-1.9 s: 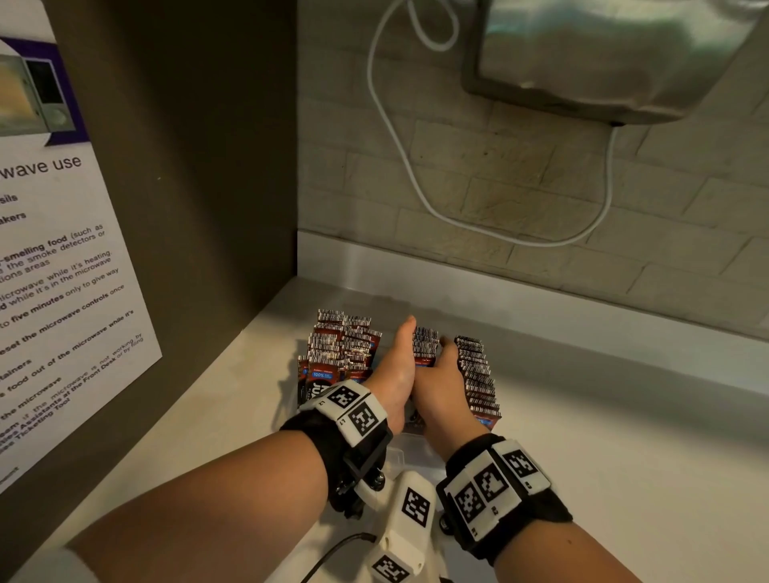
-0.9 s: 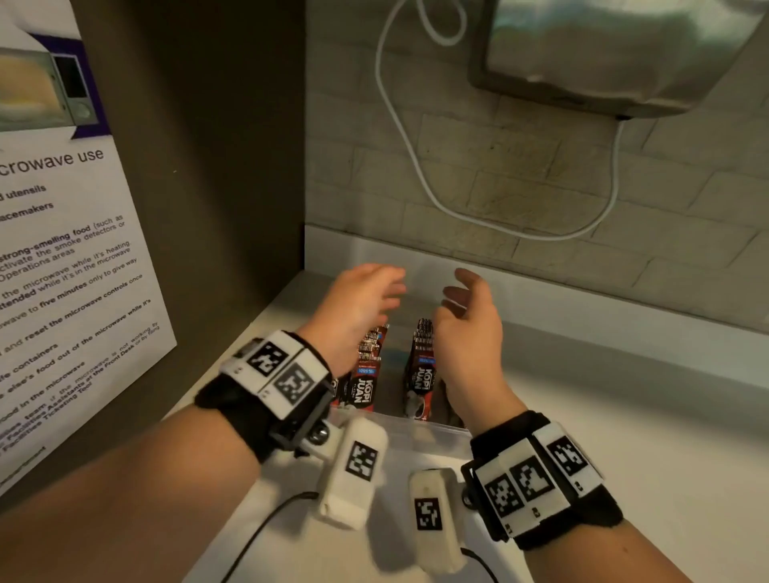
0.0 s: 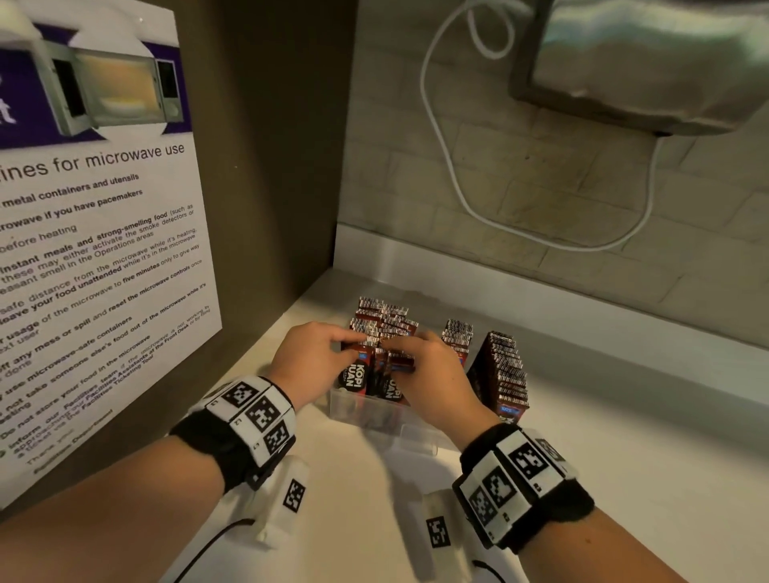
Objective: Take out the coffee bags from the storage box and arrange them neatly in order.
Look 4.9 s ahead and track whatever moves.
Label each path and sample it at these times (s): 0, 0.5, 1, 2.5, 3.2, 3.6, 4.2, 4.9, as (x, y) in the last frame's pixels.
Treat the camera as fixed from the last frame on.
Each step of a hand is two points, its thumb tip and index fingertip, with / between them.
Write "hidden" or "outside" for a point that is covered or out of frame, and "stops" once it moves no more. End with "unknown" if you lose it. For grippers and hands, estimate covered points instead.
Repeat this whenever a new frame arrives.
row of red and black coffee sachets: (457, 343) (457, 343) (446, 369) (452, 374) (454, 350) stops
left hand: (359, 349)/(368, 333) (370, 330)/(367, 311) (438, 302)/(447, 333) (450, 304)/(460, 356) (450, 301)/(454, 344) (452, 306)/(446, 349) (456, 305)/(459, 351) (457, 302)/(456, 333)
right hand: (400, 367)/(378, 343) (403, 372)/(383, 354) (461, 358)/(437, 341) (449, 367)/(475, 323) (442, 380)/(488, 340) (454, 384)/(452, 376) (445, 381)/(460, 367) (443, 378)/(473, 340)

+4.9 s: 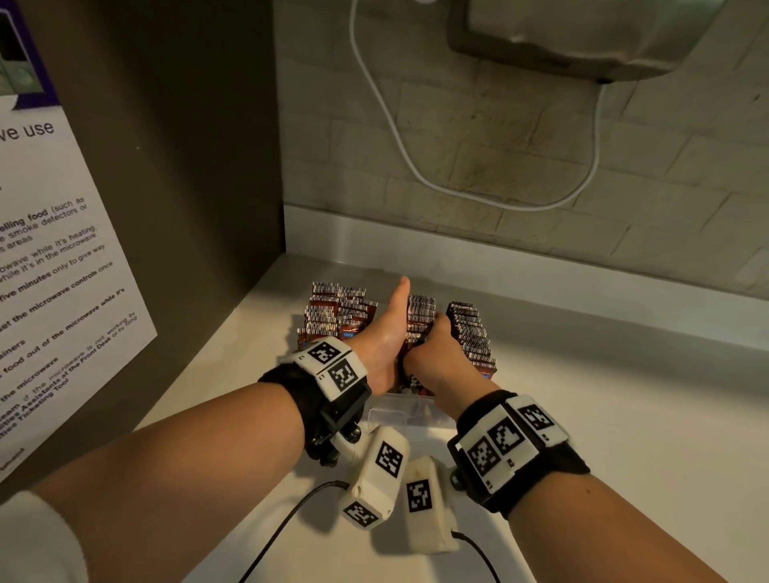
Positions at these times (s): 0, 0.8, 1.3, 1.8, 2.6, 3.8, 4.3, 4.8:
row of red and black coffee sachets: (356, 315) (354, 323) (357, 318) (355, 321) (345, 344) (348, 322) stops
left hand: (412, 277)/(417, 309) (320, 351)/(348, 332) (301, 357)/(338, 344) (299, 356)/(333, 352) (346, 296)/(346, 297) (409, 281)/(403, 306) (414, 276)/(425, 309) (416, 275)/(418, 320)
right hand: (407, 356)/(435, 314) (351, 358)/(355, 361) (357, 362)/(364, 362) (353, 369)/(359, 366) (369, 327)/(384, 297) (426, 356)/(427, 349) (414, 360)/(426, 348) (407, 361)/(412, 361)

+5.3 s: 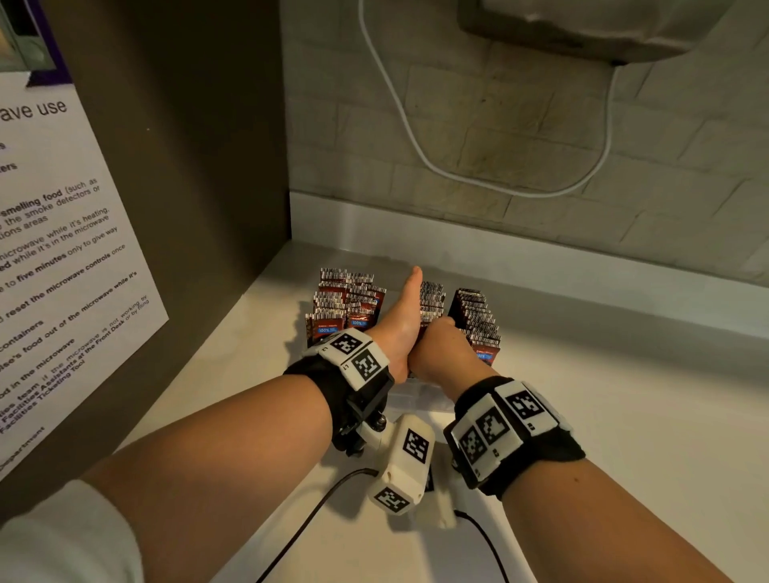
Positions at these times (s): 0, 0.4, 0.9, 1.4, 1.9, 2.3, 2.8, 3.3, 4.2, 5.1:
row of red and black coffee sachets: (363, 302) (363, 302) (363, 302) (363, 302) (363, 302) (345, 299) (344, 301) (344, 302) (352, 304) (360, 296)
left hand: (428, 264)/(432, 308) (425, 266)/(436, 292) (427, 264)/(427, 288) (417, 254)/(410, 279) (321, 295)/(310, 258) (328, 340)/(345, 268) (322, 344)/(342, 283) (323, 338)/(337, 281) (323, 337)/(330, 275) (360, 257)/(369, 296)
right hand: (412, 343)/(448, 325) (415, 348)/(441, 325) (424, 345)/(451, 324) (408, 345)/(442, 318) (356, 315)/(375, 270) (353, 348)/(358, 257) (347, 328)/(355, 276) (343, 326)/(356, 284) (353, 319)/(367, 275) (347, 333)/(364, 268)

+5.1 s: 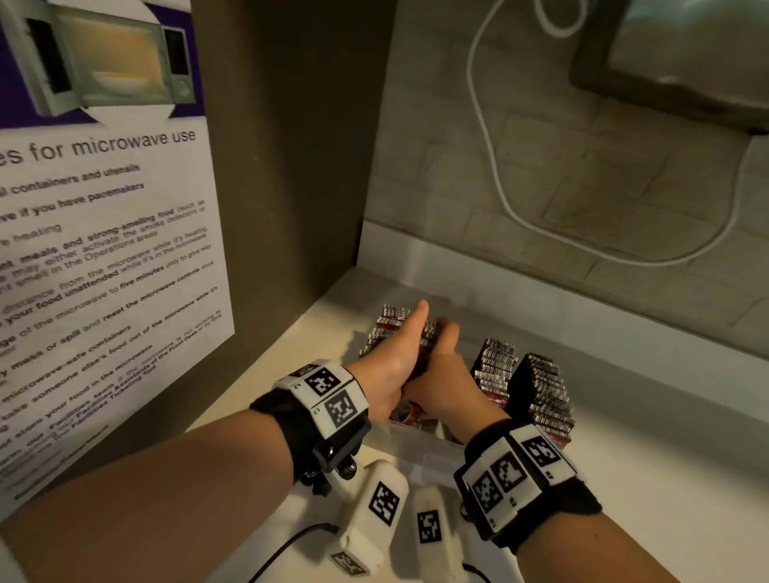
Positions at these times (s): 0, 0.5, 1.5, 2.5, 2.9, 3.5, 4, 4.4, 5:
row of red and black coffee sachets: (424, 345) (436, 358) (442, 363) (430, 373) (442, 375) stops
row of red and black coffee sachets: (383, 329) (383, 329) (383, 329) (381, 360) (384, 358) (382, 352) (384, 345) (382, 348) (381, 365)
left hand: (429, 302)/(429, 342) (443, 308)/(440, 348) (443, 306)/(429, 322) (376, 399)/(345, 386) (375, 376)/(366, 363) (376, 368)/(355, 328) (365, 381)/(392, 360) (368, 377)/(403, 344) (371, 390)/(400, 357)
right hand: (400, 377)/(428, 312) (408, 374)/(455, 317) (416, 380)/(466, 316) (421, 395)/(464, 311) (433, 355)/(456, 296) (385, 390)/(383, 389) (357, 391)/(377, 376) (372, 386)/(390, 360) (392, 402)/(390, 399)

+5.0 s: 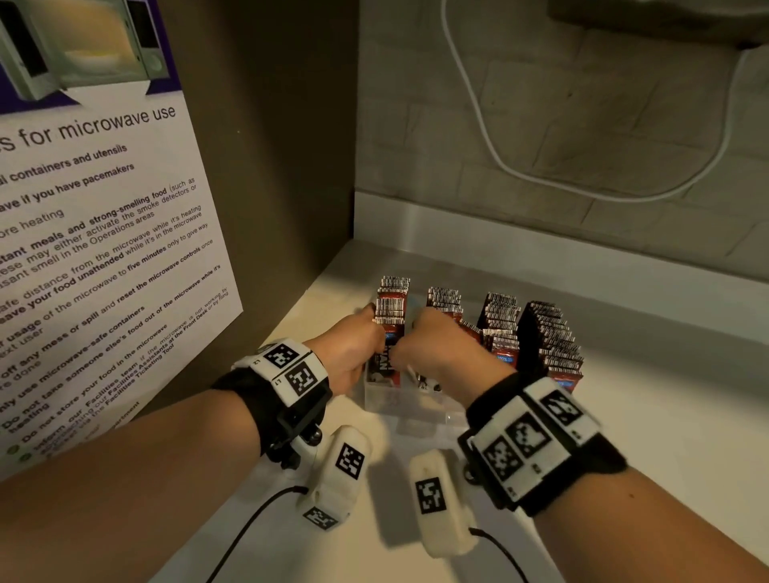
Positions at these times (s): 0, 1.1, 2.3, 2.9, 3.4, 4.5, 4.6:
row of red and black coffee sachets: (446, 310) (450, 322) (452, 315) (456, 318) (455, 318) (436, 331) (436, 331)
left hand: (381, 351)/(405, 317) (442, 248)/(436, 295) (448, 263)/(444, 318) (453, 263)/(448, 318) (450, 263)/(448, 315) (361, 287)/(368, 293) (371, 307)/(381, 324)
right hand: (401, 358)/(399, 354) (448, 366)/(441, 362) (445, 365)/(424, 341) (448, 365)/(427, 339) (443, 362)/(421, 339) (454, 314)/(446, 309) (422, 331)/(418, 341)

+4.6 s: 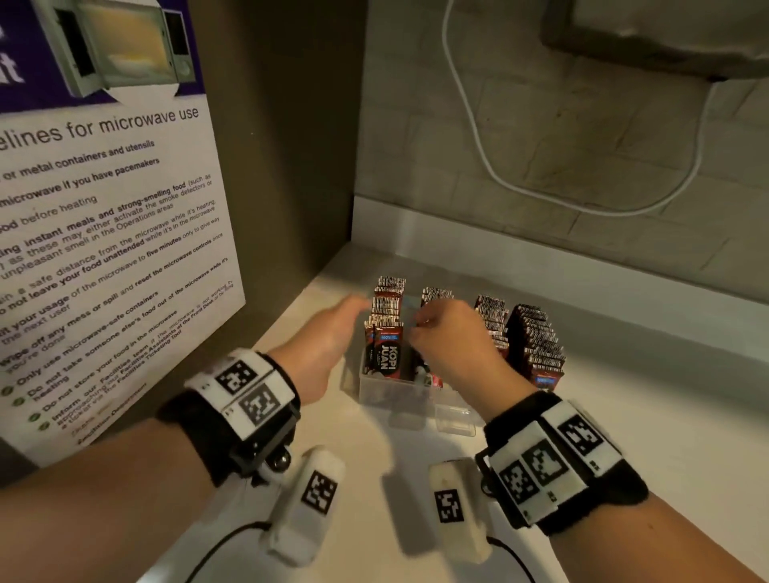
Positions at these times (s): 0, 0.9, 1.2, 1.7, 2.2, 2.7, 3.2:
row of red and black coffee sachets: (433, 313) (433, 313) (433, 313) (433, 313) (446, 359) (452, 349) (455, 347)
row of red and black coffee sachets: (384, 329) (391, 315) (389, 316) (397, 315) stops
left hand: (369, 304)/(377, 320) (383, 276)/(410, 309) (386, 278)/(416, 316) (389, 280)/(375, 263) (445, 316)/(461, 314) (456, 320)/(468, 326) (466, 317)/(468, 322)
right hand: (416, 328)/(412, 337) (380, 360)/(379, 351) (383, 361)/(382, 349) (469, 318)/(468, 317) (539, 382)/(525, 354) (546, 377)/(529, 364) (546, 383)/(535, 361)

